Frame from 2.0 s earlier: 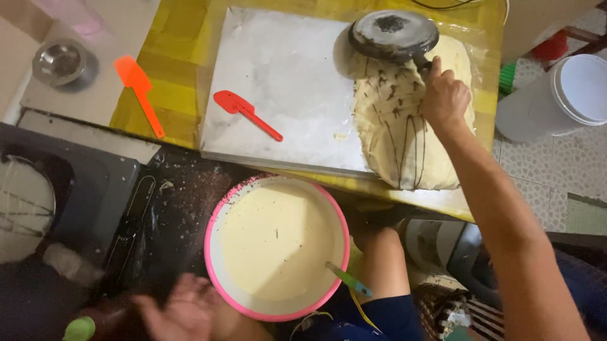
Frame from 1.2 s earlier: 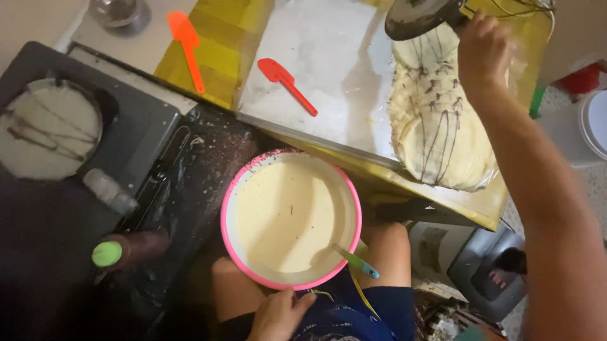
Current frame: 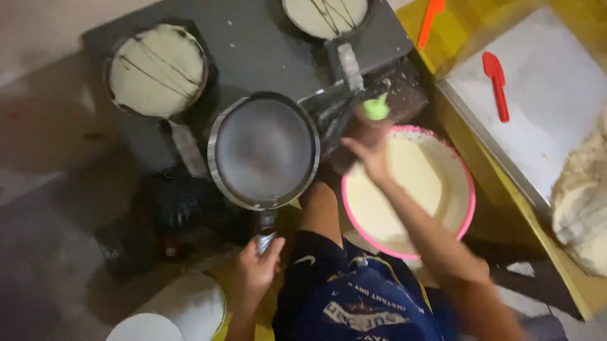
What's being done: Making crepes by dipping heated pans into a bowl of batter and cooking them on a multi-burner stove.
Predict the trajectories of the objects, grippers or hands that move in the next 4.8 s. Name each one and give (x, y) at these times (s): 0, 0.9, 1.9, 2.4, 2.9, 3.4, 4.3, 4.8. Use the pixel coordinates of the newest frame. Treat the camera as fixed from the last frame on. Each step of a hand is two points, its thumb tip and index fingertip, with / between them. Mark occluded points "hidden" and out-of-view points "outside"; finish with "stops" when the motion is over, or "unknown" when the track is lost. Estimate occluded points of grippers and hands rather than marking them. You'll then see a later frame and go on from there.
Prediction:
small black crepe pan: (265, 152) (419, 205) (359, 187) (395, 185) (408, 181) (394, 165) (443, 212) (466, 210)
sauce squeeze bottle with green cap: (365, 128) (468, 253) (312, 122) stops
ladle with green handle: hidden hidden (464, 274) (477, 237) (452, 226) (467, 194) (467, 219) (490, 227)
left hand: (281, 241)/(277, 251) (383, 260)/(370, 267) (338, 260)/(324, 267) (357, 227)/(337, 226) (371, 214)/(357, 224) (361, 207)/(354, 225) (410, 238)/(391, 244) (416, 258)/(398, 264)
right hand: (343, 140)/(367, 123) (457, 267)/(473, 236) (422, 246)/(428, 238) (502, 266)/(500, 262) (495, 279)/(498, 257) (506, 251)/(510, 228) (500, 273)/(507, 253) (531, 295)/(540, 275)

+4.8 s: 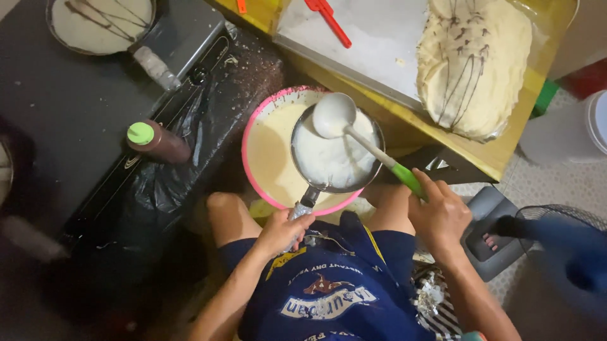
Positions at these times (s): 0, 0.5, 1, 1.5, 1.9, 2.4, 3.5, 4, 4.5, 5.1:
small black crepe pan: (336, 149) (292, 157) (309, 163) (294, 151) (307, 148) (69, 127) hidden hidden hidden outside
small black crepe pan: (5, 172) (5, 172) (5, 172) (5, 172) (5, 172) outside outside outside outside (207, 76)
ladle with green handle: (374, 151) (374, 161) (356, 190) (343, 195) hidden hidden (364, 200) stops
left hand: (314, 215)/(305, 228) (276, 216)/(262, 229) (258, 215)/(253, 220) (258, 205)/(255, 211) (308, 216)/(311, 216) (120, 206)/(132, 215) unknown
right hand: (419, 193)/(417, 173) (406, 194)/(407, 178) (378, 207)/(373, 203) (356, 212)/(343, 198) (87, 214)/(101, 214) outside (488, 54)/(516, 26) (510, 28)/outside outside (286, 147)/(261, 180)

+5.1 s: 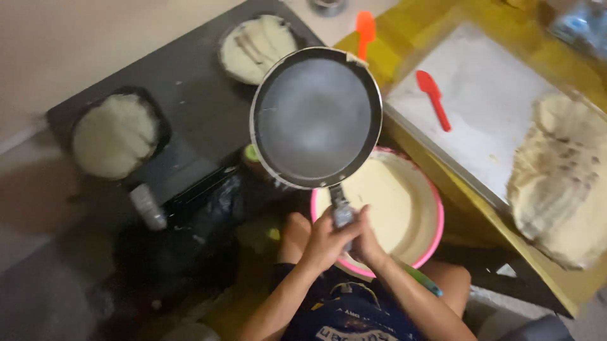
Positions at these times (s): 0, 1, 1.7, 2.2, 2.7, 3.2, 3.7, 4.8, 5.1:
small black crepe pan: (316, 117) (372, 223) (363, 204) (159, 179) (316, 224) (456, 263) outside (424, 231) (334, 218)
sauce squeeze bottle with green cap: (254, 158) (405, 227) (424, 206) (277, 148) (280, 153) stops
red spatula: (433, 98) (433, 98) (433, 98) (433, 98) (427, 92) (543, 318) outside (495, 265) (436, 115)
left hand: (367, 220)/(355, 212) (350, 293)/(335, 297) (341, 281)/(330, 287) (225, 268)/(226, 279) unknown
right hand: (367, 201)/(333, 222) (410, 244)/(422, 234) (409, 226)/(431, 205) (271, 170)/(291, 135) (432, 108)/(432, 99) (536, 330)/(540, 319) outside (492, 291)/(495, 268) (438, 143)/(442, 119)

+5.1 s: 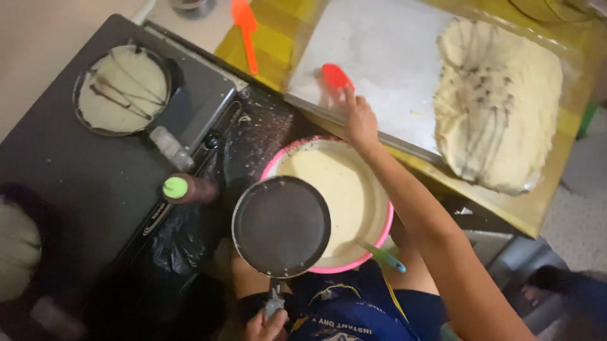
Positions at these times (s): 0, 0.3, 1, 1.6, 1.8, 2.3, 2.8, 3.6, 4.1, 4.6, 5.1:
small black crepe pan: (282, 226) (287, 224) (298, 217) (296, 199) (284, 197) (308, 183) (347, 223) (353, 216) (336, 215) (322, 209) (309, 217)
small black crepe pan: (123, 91) (123, 91) (123, 91) (123, 91) (123, 91) (123, 91) (123, 91) (123, 91) (123, 91) (123, 91) (136, 91)
ladle with green handle: (382, 256) (382, 256) (400, 225) (352, 233) (350, 216) (361, 245) (379, 223) (408, 213) (378, 242) (375, 247) (386, 256)
left hand: (285, 310)/(285, 316) (289, 302)/(290, 309) (278, 284)/(261, 294) (287, 256)/(286, 271) (278, 255)/(279, 271) (320, 263)/(318, 276) (328, 268)/(317, 283) (328, 287)/(318, 299) (284, 275)/(277, 278) (286, 267)/(283, 268) (317, 276)/(311, 306)
right hand: (354, 114)/(349, 88) (355, 200)/(359, 180) (439, 239)/(445, 231) (409, 260)/(398, 239) (407, 245)/(395, 224) (426, 278)/(411, 255) (423, 261)/(420, 237) (448, 257)/(449, 230) (405, 255)/(405, 243) (393, 250)/(420, 247) (176, 135)/(195, 144)

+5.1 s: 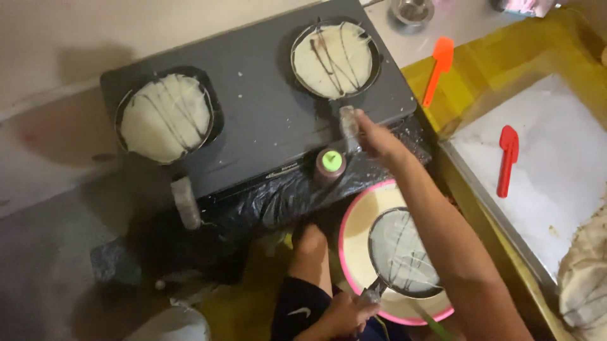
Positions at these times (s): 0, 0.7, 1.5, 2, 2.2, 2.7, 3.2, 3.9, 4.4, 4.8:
small black crepe pan: (410, 252) (337, 54) (333, 75) stops
small black crepe pan: (333, 60) (554, 146) outside outside (511, 144) (214, 189) (365, 239) (440, 279) (227, 183) (294, 207)
sauce squeeze bottle with green cap: (330, 166) (330, 166) (330, 166) (330, 166) (330, 166) (324, 169) (439, 284) (485, 340) (351, 186) (337, 181)
left hand: (380, 305)/(363, 327) (355, 107)/(363, 124) (377, 184)/(397, 195) (450, 266)/(441, 249) (476, 286)/(458, 240) (251, 287)/(244, 293) (339, 314)/(322, 314) (390, 335)/(372, 330) (262, 290)/(255, 292) (297, 310)/(284, 311)
right hand: (359, 117)/(353, 130) (541, 248)/(516, 226) outside outside (492, 250)/(474, 258) (303, 190)/(343, 155) (411, 287)/(433, 255) outside/(491, 326) (335, 202)/(351, 182) (356, 235)/(366, 209)

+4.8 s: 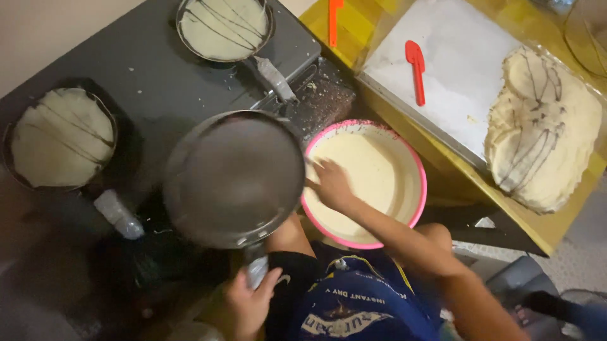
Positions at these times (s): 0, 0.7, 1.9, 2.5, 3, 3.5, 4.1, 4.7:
small black crepe pan: (235, 180) (353, 180) (347, 166) (385, 199) (399, 191) (373, 192) (372, 195) (361, 182)
sauce squeeze bottle with green cap: (269, 142) (249, 144) stops
ladle with green handle: hidden (441, 206) (417, 191) (421, 195) (448, 200) (444, 193) (408, 233) (400, 242)
left hand: (276, 272)/(266, 278) (318, 233)/(298, 233) (342, 236)/(339, 244) (363, 234)/(349, 244) (368, 251)/(351, 256) (342, 250)/(323, 245) (319, 234)/(314, 237) (311, 229)/(312, 231)
right hand: (311, 188)/(311, 161) (467, 222)/(465, 222) (457, 225)/(454, 205) (454, 236)/(452, 214) (479, 250)/(481, 227) (463, 234)/(470, 217) (428, 253)/(427, 258) (369, 229)/(370, 220)

